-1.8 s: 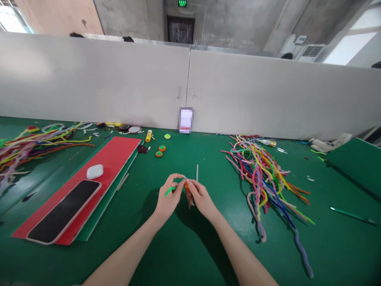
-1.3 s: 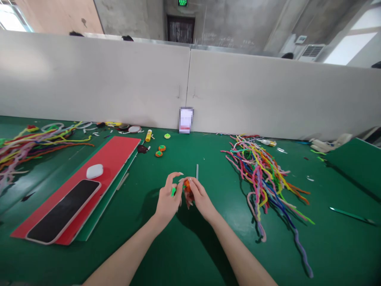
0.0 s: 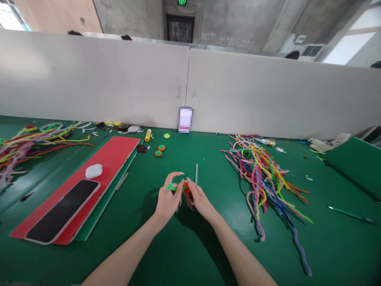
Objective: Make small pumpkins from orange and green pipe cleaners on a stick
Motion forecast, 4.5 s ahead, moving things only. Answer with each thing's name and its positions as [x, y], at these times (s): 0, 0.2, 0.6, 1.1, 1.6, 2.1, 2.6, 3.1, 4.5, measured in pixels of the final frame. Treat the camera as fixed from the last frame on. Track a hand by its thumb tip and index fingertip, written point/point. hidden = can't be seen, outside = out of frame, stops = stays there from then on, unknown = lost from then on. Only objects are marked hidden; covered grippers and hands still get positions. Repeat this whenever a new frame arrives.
left hand: [184, 183]/[185, 181] [184, 183]/[185, 181] [186, 184]/[186, 178] [183, 181]/[182, 175] [183, 183]/[184, 176] [187, 186]/[188, 180] [189, 189]/[192, 191] [191, 195]/[187, 176] [183, 182]/[181, 192]
right hand: [188, 180]/[186, 192] [189, 180]/[186, 189] [190, 178]/[188, 188] [196, 177]/[180, 185] [183, 188]/[178, 184] [188, 180]/[184, 186] [188, 180]/[185, 186] [191, 180]/[186, 180] [192, 181]/[189, 193]

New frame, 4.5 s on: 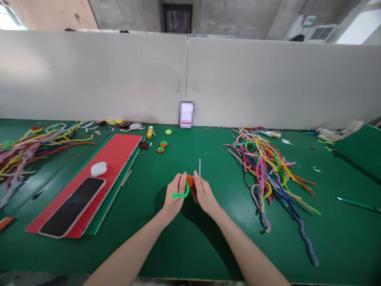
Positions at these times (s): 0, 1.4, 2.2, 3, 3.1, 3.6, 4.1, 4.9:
left hand: [186, 177]/[185, 187] [187, 178]/[188, 187] [188, 179]/[187, 189] [185, 178]/[187, 187] [186, 178]/[189, 186] [180, 173]/[184, 167] [179, 171]/[184, 167] [191, 186]/[194, 174]
right hand: [195, 176]/[193, 188] [193, 178]/[192, 188] [191, 178]/[193, 187] [200, 172]/[192, 179] [199, 170]/[187, 179] [201, 168]/[184, 179] [193, 175]/[184, 180] [193, 176]/[185, 181]

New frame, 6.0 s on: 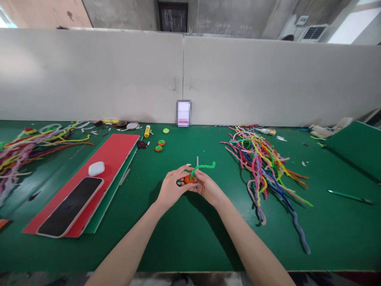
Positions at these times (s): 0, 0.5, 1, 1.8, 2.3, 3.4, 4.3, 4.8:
left hand: [191, 184]/[189, 166] [192, 184]/[192, 170] [191, 185]/[192, 172] [187, 176]/[191, 177] [189, 176]/[190, 174] [187, 177]/[187, 187] [189, 178]/[190, 183] [185, 171]/[188, 177]
right hand: [194, 172]/[188, 169] [194, 173]/[188, 171] [191, 174]/[188, 173] [195, 169]/[192, 168] [192, 170]/[187, 171] [190, 173]/[188, 184] [193, 171]/[184, 173] [191, 172]/[186, 180]

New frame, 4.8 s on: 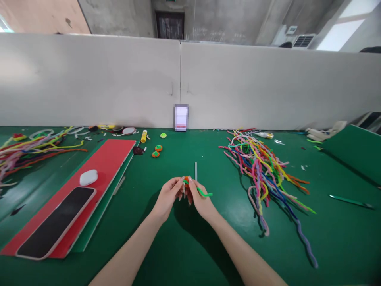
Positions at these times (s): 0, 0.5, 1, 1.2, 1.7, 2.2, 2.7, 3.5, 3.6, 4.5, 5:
orange pipe cleaner pumpkin with green stem: [186, 182] [186, 183] [185, 183] [183, 182] [178, 179] [178, 178] [178, 178] [173, 178] [173, 176] [188, 183] [187, 189]
left hand: [184, 179]/[186, 185] [183, 180]/[183, 185] [183, 180]/[183, 186] [182, 180]/[182, 184] [176, 177]/[177, 181] [174, 176]/[176, 181] [174, 176]/[175, 181] [170, 175]/[172, 177] [170, 175]/[172, 178] [182, 179]/[183, 177] [187, 182]/[186, 186]
right hand: [190, 180]/[185, 189] [187, 182]/[181, 188] [187, 182]/[180, 180] [188, 182]/[183, 190] [182, 186]/[181, 203] [182, 187]/[176, 203] [184, 184]/[178, 199] [171, 208]/[171, 230] [173, 216]/[173, 234] [190, 176]/[191, 191] [189, 180]/[190, 193]

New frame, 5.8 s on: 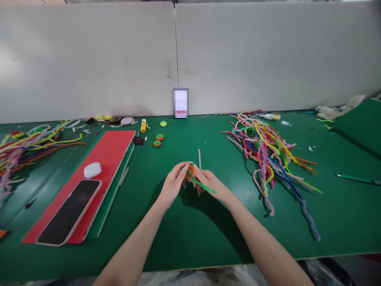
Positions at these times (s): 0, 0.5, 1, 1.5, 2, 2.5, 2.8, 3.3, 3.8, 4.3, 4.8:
orange pipe cleaner pumpkin with green stem: [190, 172] [188, 173] [185, 170] [182, 168] [183, 167] [188, 171] [190, 174] [192, 175] [191, 174] [190, 173] [194, 189]
left hand: [188, 167]/[191, 166] [187, 168]/[188, 170] [184, 167]/[186, 165] [181, 164]/[184, 162] [181, 164]/[185, 161] [185, 166]/[190, 164] [186, 167]/[195, 168] [188, 172]/[187, 179] [188, 174]/[187, 178] [185, 170]/[187, 178] [192, 192]/[184, 185]
right hand: [194, 168]/[193, 185] [188, 180]/[192, 193] [187, 177]/[191, 190] [190, 173]/[192, 187] [189, 174]/[191, 186] [189, 172]/[188, 177] [190, 169]/[188, 176] [192, 167]/[189, 178] [192, 167]/[190, 179] [191, 168]/[190, 177] [191, 184]/[195, 195]

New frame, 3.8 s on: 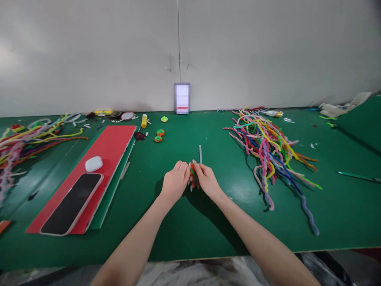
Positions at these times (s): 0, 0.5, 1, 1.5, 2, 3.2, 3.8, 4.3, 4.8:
orange pipe cleaner pumpkin with green stem: [192, 169] [191, 168] [195, 183] [196, 181] [195, 177] [207, 156] [201, 160] [198, 164] [197, 165]
left hand: [189, 168]/[188, 173] [186, 165]/[187, 173] [193, 186]/[185, 180] [189, 176]/[187, 177] [190, 176]/[188, 174] [204, 153]/[202, 165] [197, 155]/[203, 163] [195, 157]/[200, 168] [195, 157]/[199, 169]
right hand: [193, 162]/[191, 174] [192, 163]/[191, 172] [192, 178]/[196, 189] [194, 174]/[197, 187] [192, 168]/[197, 179] [212, 155]/[204, 156] [207, 157]/[203, 157] [202, 160]/[198, 161] [200, 160]/[198, 162]

